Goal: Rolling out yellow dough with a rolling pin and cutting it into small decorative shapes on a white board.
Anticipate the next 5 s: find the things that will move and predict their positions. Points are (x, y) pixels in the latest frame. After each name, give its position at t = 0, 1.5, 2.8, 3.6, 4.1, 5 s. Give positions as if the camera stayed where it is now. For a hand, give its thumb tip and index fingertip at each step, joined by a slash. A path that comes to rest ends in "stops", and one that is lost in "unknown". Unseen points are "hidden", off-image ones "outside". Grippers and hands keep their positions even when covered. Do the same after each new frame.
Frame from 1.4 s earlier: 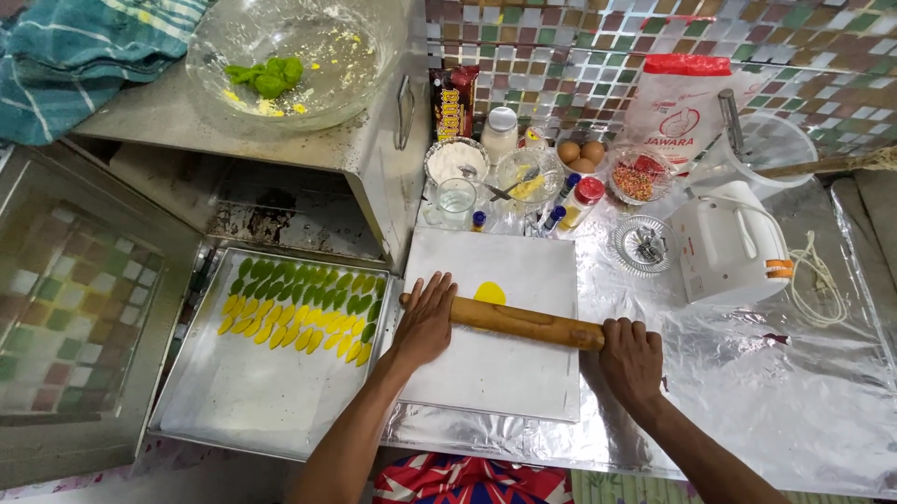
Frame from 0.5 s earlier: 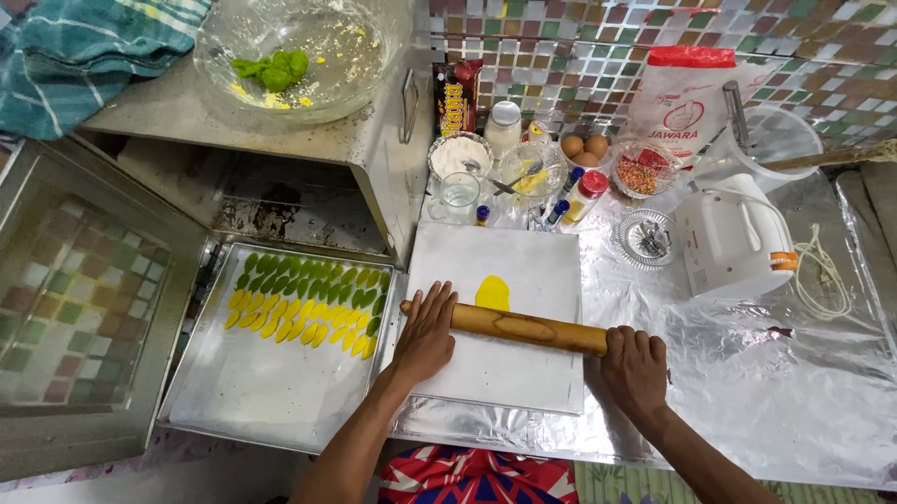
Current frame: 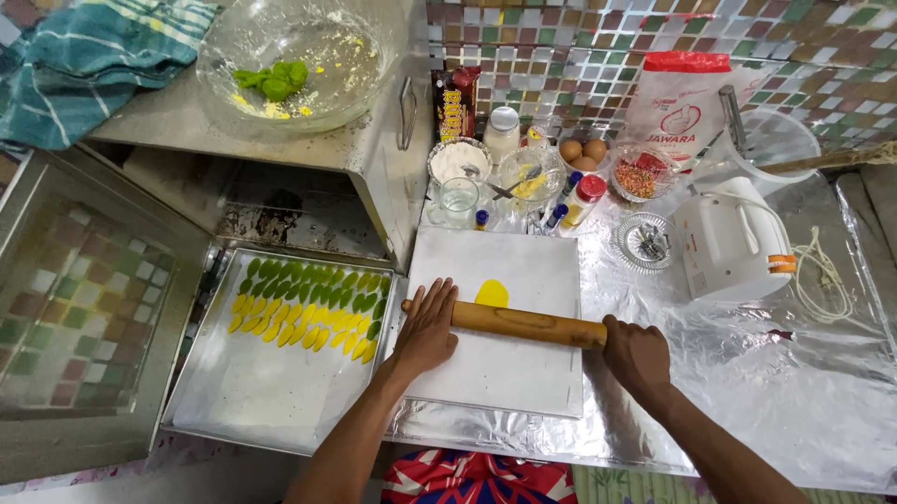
wooden rolling pin: (527, 325) (527, 299) (529, 279) (529, 275) (529, 279) (528, 302)
left hand: (452, 338)/(456, 291) (454, 311)/(462, 261) (472, 285)/(466, 248) (475, 278)/(466, 252) (478, 286)/(466, 256) (480, 333)/(466, 277)
right hand: (615, 343)/(613, 335) (606, 336)/(610, 333) (594, 305)/(607, 293) (603, 283)/(598, 270) (603, 282)/(599, 270) (599, 314)/(610, 303)

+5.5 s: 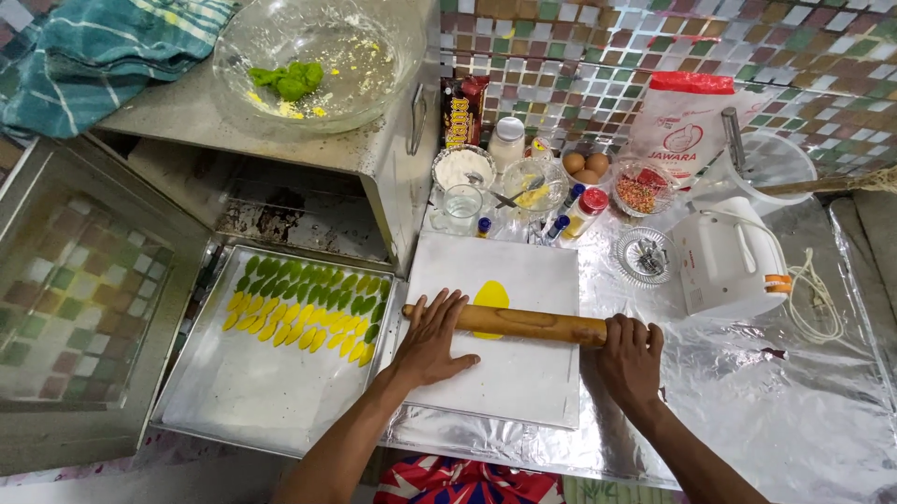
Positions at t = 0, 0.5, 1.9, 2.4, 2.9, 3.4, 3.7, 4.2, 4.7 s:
wooden rolling pin: (528, 323) (528, 335) (530, 310) (532, 305) (533, 293) (534, 286) (532, 291) (529, 304) (530, 326)
left hand: (477, 360)/(467, 300) (472, 377)/(469, 315) (473, 291)/(473, 262) (478, 273)/(472, 252) (482, 261)/(474, 245) (481, 266)/(476, 248) (477, 277)/(477, 259) (476, 306)/(473, 274) (470, 347)/(468, 301)
right hand: (604, 340)/(608, 324) (614, 357)/(614, 332) (602, 336)/(613, 331) (607, 334)/(612, 325) (604, 326)/(612, 317) (599, 315)/(611, 303) (610, 319)/(611, 308) (599, 325)/(610, 317) (612, 357)/(612, 330)

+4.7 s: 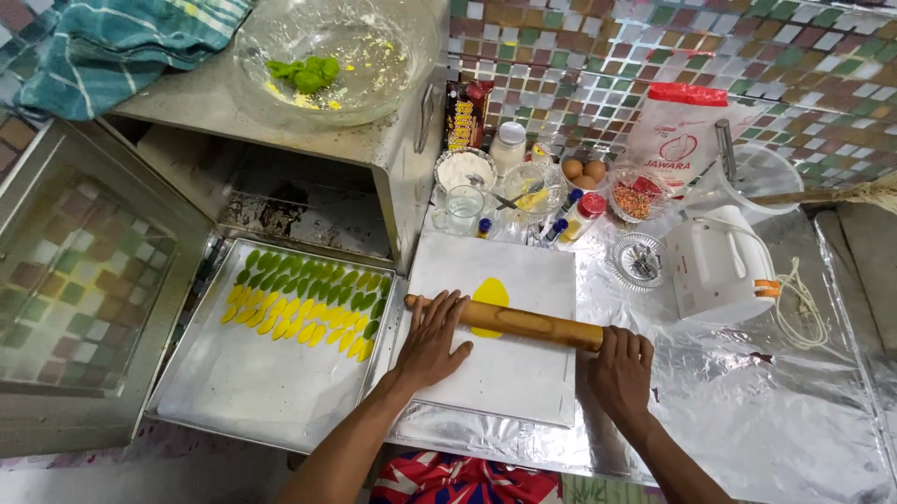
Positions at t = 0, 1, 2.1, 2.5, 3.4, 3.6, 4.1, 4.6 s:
wooden rolling pin: (526, 325) (525, 329) (528, 306) (530, 295) (529, 298) (529, 308) (528, 329) (528, 323)
left hand: (467, 344)/(466, 298) (471, 339)/(467, 293) (479, 291)/(482, 260) (486, 269)/(483, 250) (484, 291)/(480, 264) (486, 313)/(478, 278) (480, 356)/(475, 310) (483, 338)/(476, 292)
right hand: (605, 357)/(605, 331) (596, 363)/(602, 341) (594, 334)/(603, 325) (601, 325)/(605, 313) (600, 316)/(607, 302) (594, 329)/(604, 313) (596, 355)/(608, 331) (607, 349)/(606, 326)

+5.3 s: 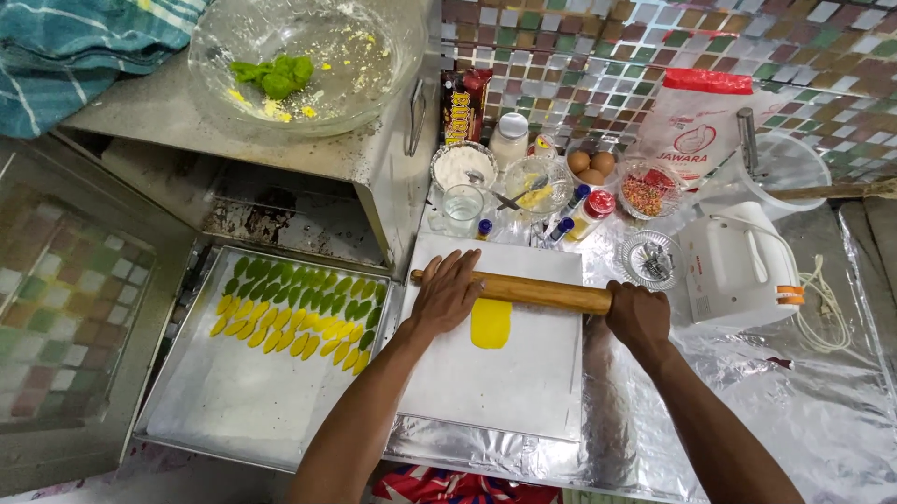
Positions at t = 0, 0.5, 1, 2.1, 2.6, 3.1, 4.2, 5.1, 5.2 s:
wooden rolling pin: (534, 291) (534, 285) (533, 289) (535, 299) (535, 312) (535, 321) (532, 349) (561, 307) (594, 292)
left hand: (483, 280)/(480, 253) (485, 277)/(480, 251) (482, 287)/(481, 260) (481, 312)/(480, 273) (467, 330)/(478, 286) (463, 334)/(474, 295) (458, 330)/(461, 325) (458, 327)/(443, 292) (477, 337)/(468, 294)
right hand: (613, 306)/(614, 300) (612, 296)/(608, 290) (612, 298)/(612, 291) (611, 309)/(611, 287) (620, 338)/(617, 300) (621, 354)/(619, 314) (590, 400)/(602, 350) (593, 360)/(604, 323) (609, 357)/(625, 326)

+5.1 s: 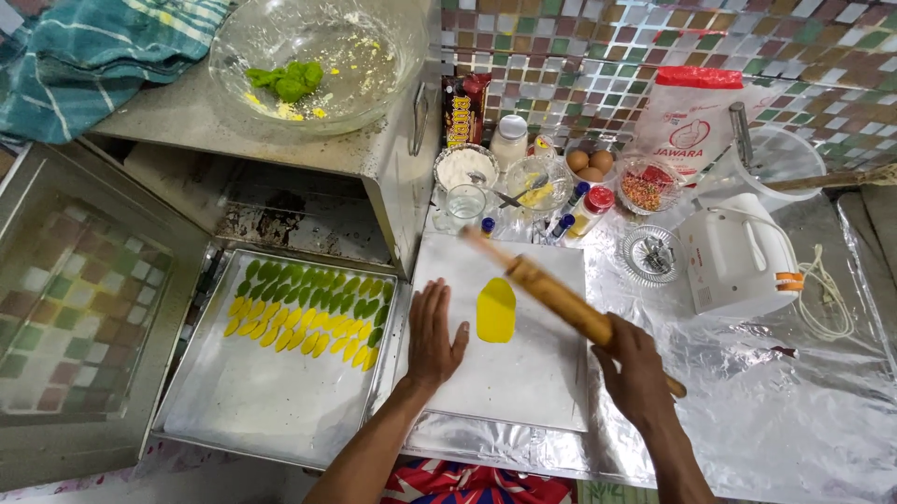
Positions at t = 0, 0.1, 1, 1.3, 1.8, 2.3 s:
wooden rolling pin: (563, 302) (595, 286) (616, 334) (611, 325) (605, 319) (602, 323)
left hand: (463, 323)/(448, 289) (482, 333)/(472, 292) (495, 341)/(481, 297) (492, 341)/(493, 306) (490, 339)/(493, 306) (493, 339)/(483, 302)
right hand: (596, 352)/(606, 316) (613, 349)/(627, 318) (613, 365)/(616, 379) (608, 352)/(614, 362) (595, 340)/(616, 347) (598, 338)/(619, 339)

